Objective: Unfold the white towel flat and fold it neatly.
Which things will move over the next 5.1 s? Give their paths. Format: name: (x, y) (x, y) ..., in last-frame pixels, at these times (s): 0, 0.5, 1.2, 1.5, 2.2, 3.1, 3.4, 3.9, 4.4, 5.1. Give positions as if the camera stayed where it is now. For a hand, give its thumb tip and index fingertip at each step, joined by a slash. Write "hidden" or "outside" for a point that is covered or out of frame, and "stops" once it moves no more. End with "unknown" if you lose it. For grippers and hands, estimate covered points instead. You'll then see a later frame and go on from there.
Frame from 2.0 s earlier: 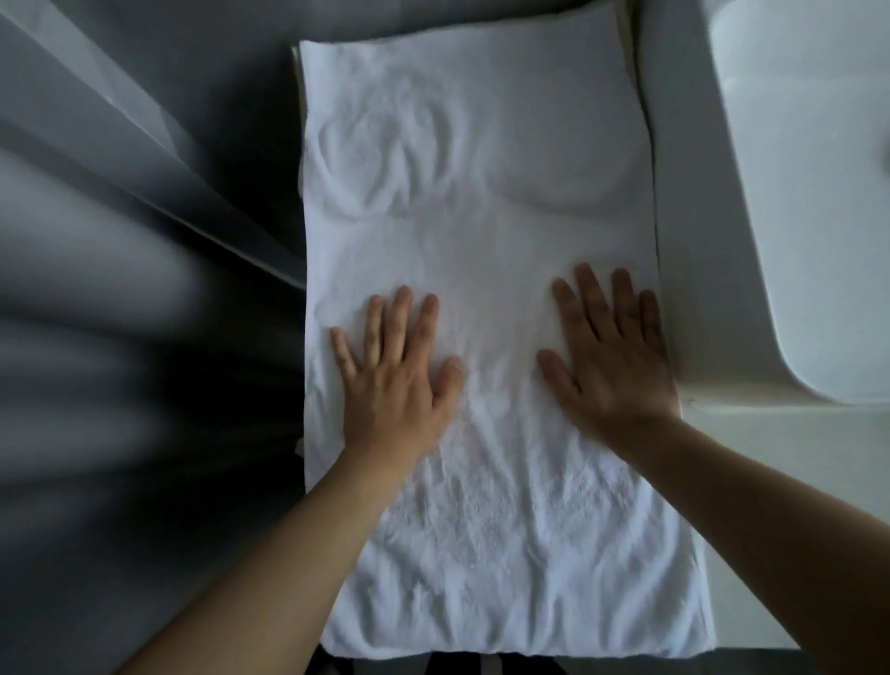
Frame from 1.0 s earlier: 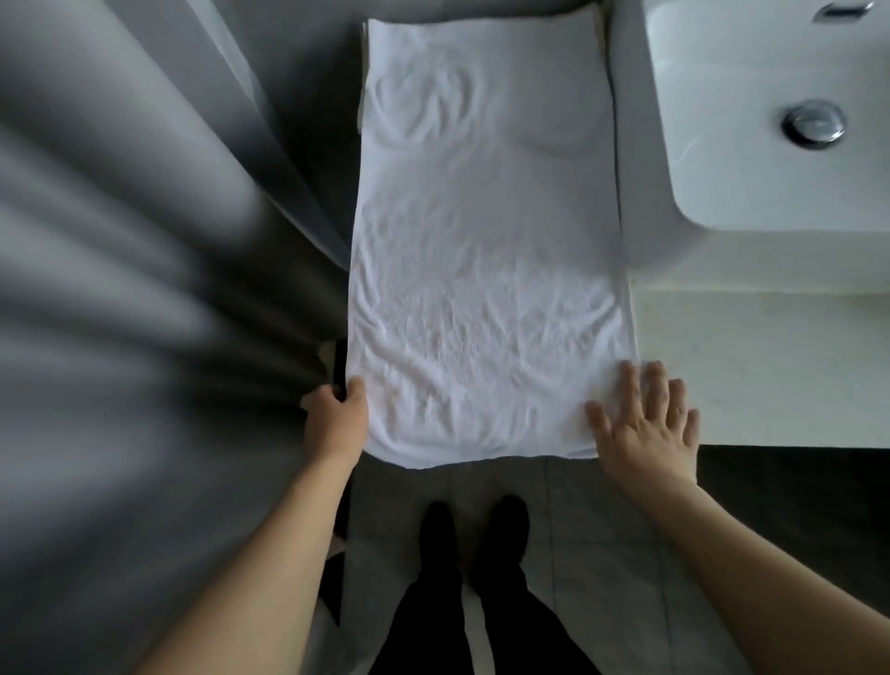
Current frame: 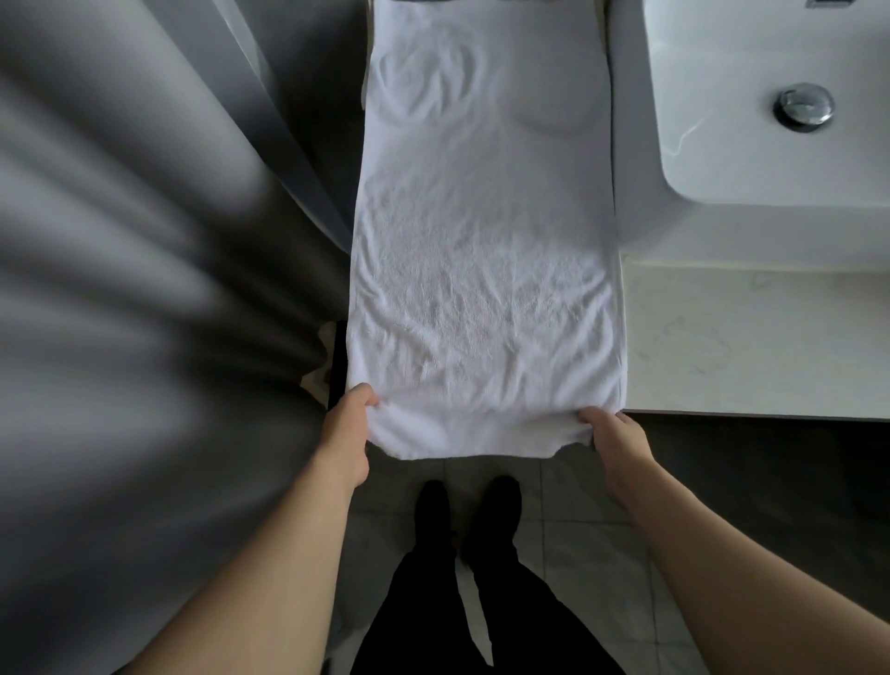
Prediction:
white towel: (487, 227) (487, 237) (494, 164) (482, 109) (484, 97) (488, 92) (491, 86) (486, 90) (487, 86) (480, 52)
left hand: (381, 401)/(386, 400) (341, 396)/(341, 419) (345, 239)/(344, 215) (347, 89)/(350, 128) (411, 98)/(386, 94) outside/(377, 5) outside (466, 31)/(470, 22) (475, 46)/(472, 16) (467, 89)/(461, 55)
right hand: (580, 415)/(580, 422) (604, 407)/(606, 433) (637, 211)/(634, 177) (601, 119)/(628, 93) (603, 53)/(602, 55) outside outside (523, 17)/(531, 15) (520, 49)/(529, 22) (506, 93)/(520, 64)

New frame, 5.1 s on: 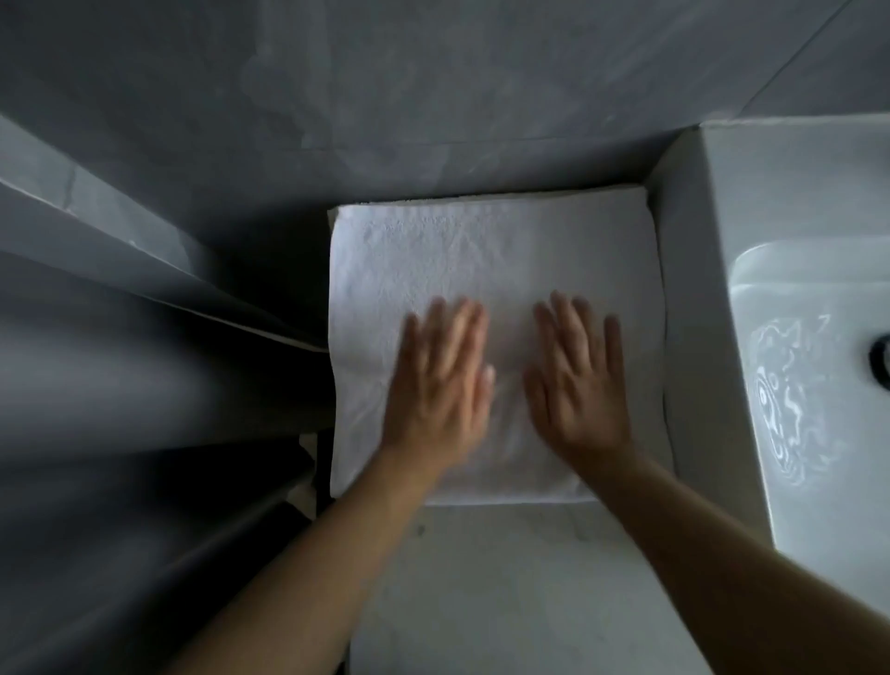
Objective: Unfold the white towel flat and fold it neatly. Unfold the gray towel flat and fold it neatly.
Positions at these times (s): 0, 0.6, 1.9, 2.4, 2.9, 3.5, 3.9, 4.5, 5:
white towel: (501, 341) (498, 339) (504, 287) (505, 277) stops
left hand: (480, 360)/(467, 306) (492, 441)/(481, 382) (332, 236)/(311, 257) (347, 215)/(336, 221) (445, 270)/(432, 214) (423, 270)/(402, 212) (575, 420)/(558, 358) outside outside
right hand: (532, 361)/(546, 307) (549, 428)/(554, 374) (683, 220)/(683, 209) (640, 188)/(641, 172) (550, 270)/(563, 213) (574, 268)/(591, 209) (728, 456)/(741, 379) outside outside

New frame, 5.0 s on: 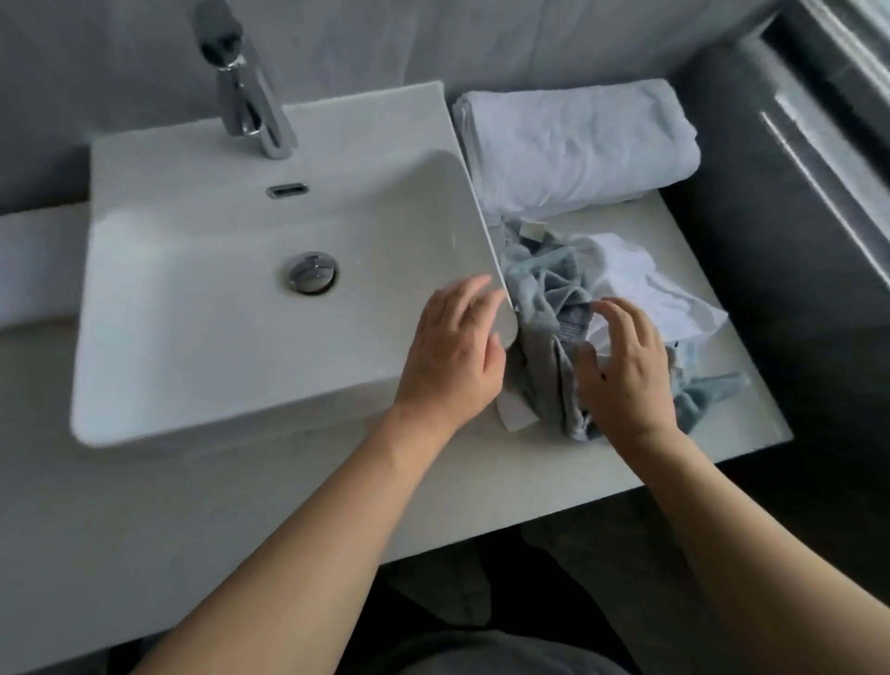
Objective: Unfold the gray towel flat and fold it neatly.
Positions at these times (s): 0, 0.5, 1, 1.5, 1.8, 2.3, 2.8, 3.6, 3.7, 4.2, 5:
gray towel with striped border: (553, 327) (583, 347) (540, 383) (385, 431) (105, 509) outside (6, 483) outside outside (40, 347) outside
left hand: (483, 339)/(490, 297) (547, 327)/(550, 312) (489, 298)/(509, 302) (223, 315)/(233, 313) outside outside outside outside outside outside outside
right hand: (584, 345)/(593, 307) (621, 374)/(626, 323) (557, 334)/(538, 300) (441, 317)/(456, 317) (202, 399)/(206, 400) outside outside/(36, 287) (4, 213)/(7, 186) (18, 200)/(20, 175) (96, 225)/(96, 185) outside/(16, 414)

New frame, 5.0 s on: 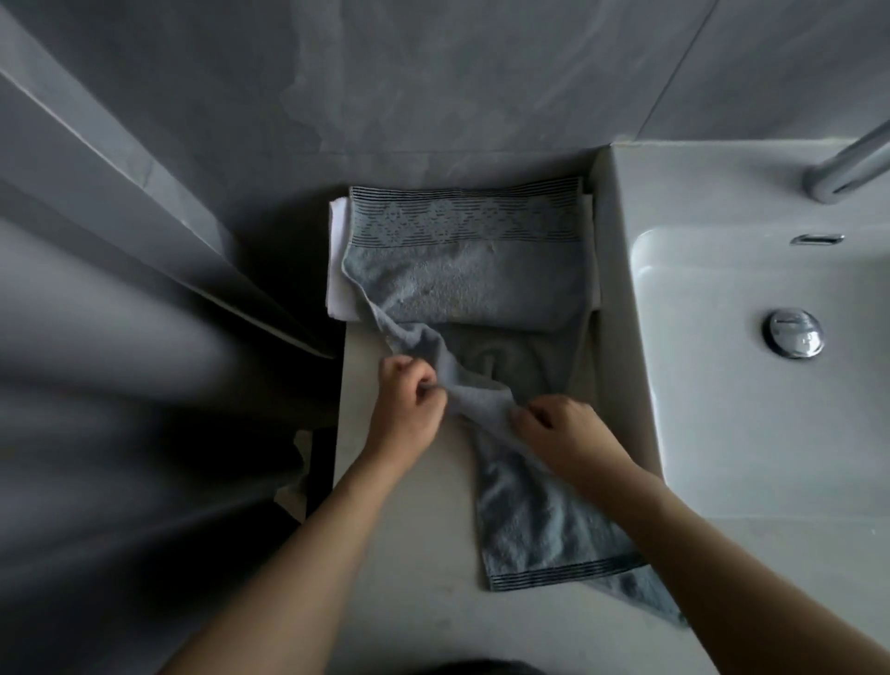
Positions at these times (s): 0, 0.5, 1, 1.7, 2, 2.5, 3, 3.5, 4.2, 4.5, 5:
gray towel with striped border: (501, 376) (476, 393) (473, 381) (489, 442) (470, 480) (464, 504) (477, 512) (469, 409) (472, 364) (474, 370) (475, 399)
left hand: (434, 395)/(433, 398) (375, 423)/(375, 408) (398, 471)/(358, 477) (392, 595)/(399, 572) (361, 649)/(368, 628) outside (372, 554)/(348, 513) (440, 269)/(428, 231) (435, 247)/(416, 205) (410, 240)/(385, 200) (455, 390)/(446, 347)
right hand: (516, 410)/(536, 435) (551, 404)/(554, 382) (564, 463)/(564, 424) (583, 599)/(547, 589) (579, 588)/(571, 611) outside/(613, 672) (558, 551)/(559, 495) (504, 253)/(518, 208) (511, 250)/(531, 209) (513, 249)/(532, 209) (499, 391)/(503, 349)

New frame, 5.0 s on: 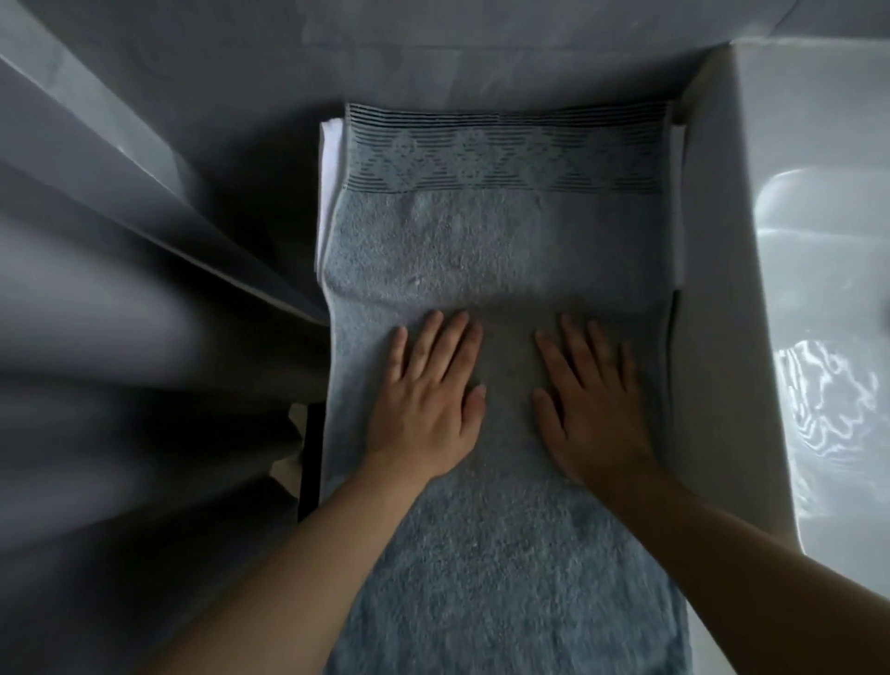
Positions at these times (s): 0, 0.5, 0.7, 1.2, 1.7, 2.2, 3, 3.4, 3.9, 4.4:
gray towel with striped border: (505, 397) (498, 417) (495, 422) (502, 432) (499, 443) (502, 493) (508, 505) (512, 608) (536, 667) (553, 479)
left hand: (480, 384)/(470, 327) (423, 388)/(398, 326) (423, 388)/(398, 326) (432, 406)/(403, 345) (449, 504)/(432, 431) (461, 556)/(435, 476) outside outside outside (282, 430)/(305, 455)
right hand: (538, 388)/(544, 333) (552, 389)/(566, 329) (567, 395)/(591, 330) (565, 394)/(588, 328) (563, 483)/(579, 421) (558, 614)/(572, 529) outside outside outside (864, 414)/(849, 456)

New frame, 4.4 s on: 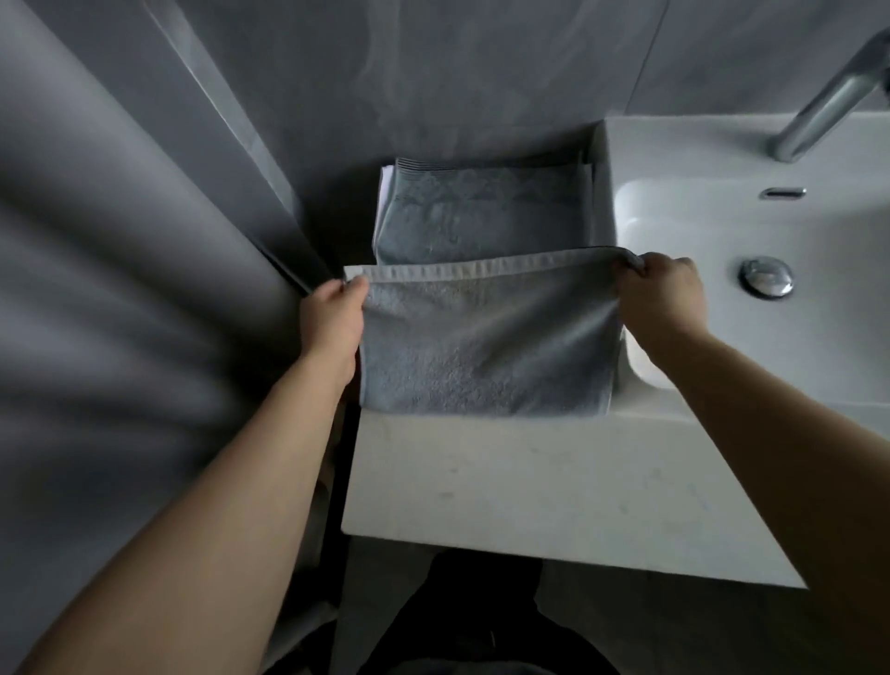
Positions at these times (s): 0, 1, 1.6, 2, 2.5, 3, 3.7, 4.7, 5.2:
gray towel with striped border: (487, 306) (488, 243) (486, 242) (489, 246) (487, 251) (485, 245) (489, 191) (486, 196) (488, 199)
left hand: (362, 275)/(371, 286) (397, 160)/(398, 178) (463, 201)/(461, 182) (459, 199)/(453, 173) (458, 335)/(448, 295) (391, 312)/(402, 292) (377, 167)/(381, 171) (480, 207)/(469, 174) (476, 200)/(468, 169)
right hand: (631, 269)/(628, 291) (584, 149)/(591, 155) (501, 196)/(511, 177) (524, 197)/(541, 175) (525, 348)/(532, 295) (553, 325)/(540, 298) (601, 141)/(602, 137) (503, 192)/(516, 164) (515, 193)/(530, 167)

